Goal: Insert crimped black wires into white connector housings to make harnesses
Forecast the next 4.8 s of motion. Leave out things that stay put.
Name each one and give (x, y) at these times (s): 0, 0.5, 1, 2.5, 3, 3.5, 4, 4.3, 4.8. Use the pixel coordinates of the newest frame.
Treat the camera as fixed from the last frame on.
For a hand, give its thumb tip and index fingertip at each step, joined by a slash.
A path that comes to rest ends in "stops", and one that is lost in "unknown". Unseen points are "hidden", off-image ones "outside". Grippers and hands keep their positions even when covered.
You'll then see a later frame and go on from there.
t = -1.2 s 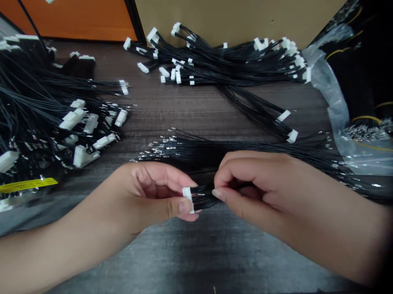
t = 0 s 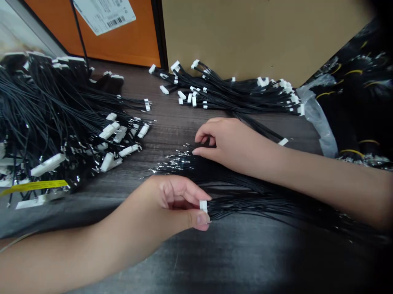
crimped black wire: hidden (219, 185) (217, 202) (215, 209) hidden hidden hidden hidden hidden
crimped black wire: hidden hidden hidden hidden hidden (233, 184) (234, 172) (239, 205) (243, 205)
left hand: (215, 219)/(211, 205) (215, 209)/(211, 197) (215, 212)/(208, 198) (226, 208)/(216, 193) (215, 209)/(209, 198) (216, 202)/(210, 193) (220, 209)/(210, 190) (221, 213)/(212, 196) (223, 217)/(212, 195)
right hand: (198, 149)/(197, 148) (226, 175)/(230, 194) (235, 192)/(230, 219) (232, 206)/(215, 218) (207, 160)/(208, 161) (251, 175)/(248, 196) (243, 168)/(245, 186) (258, 198)/(261, 224) (250, 199)/(261, 218)

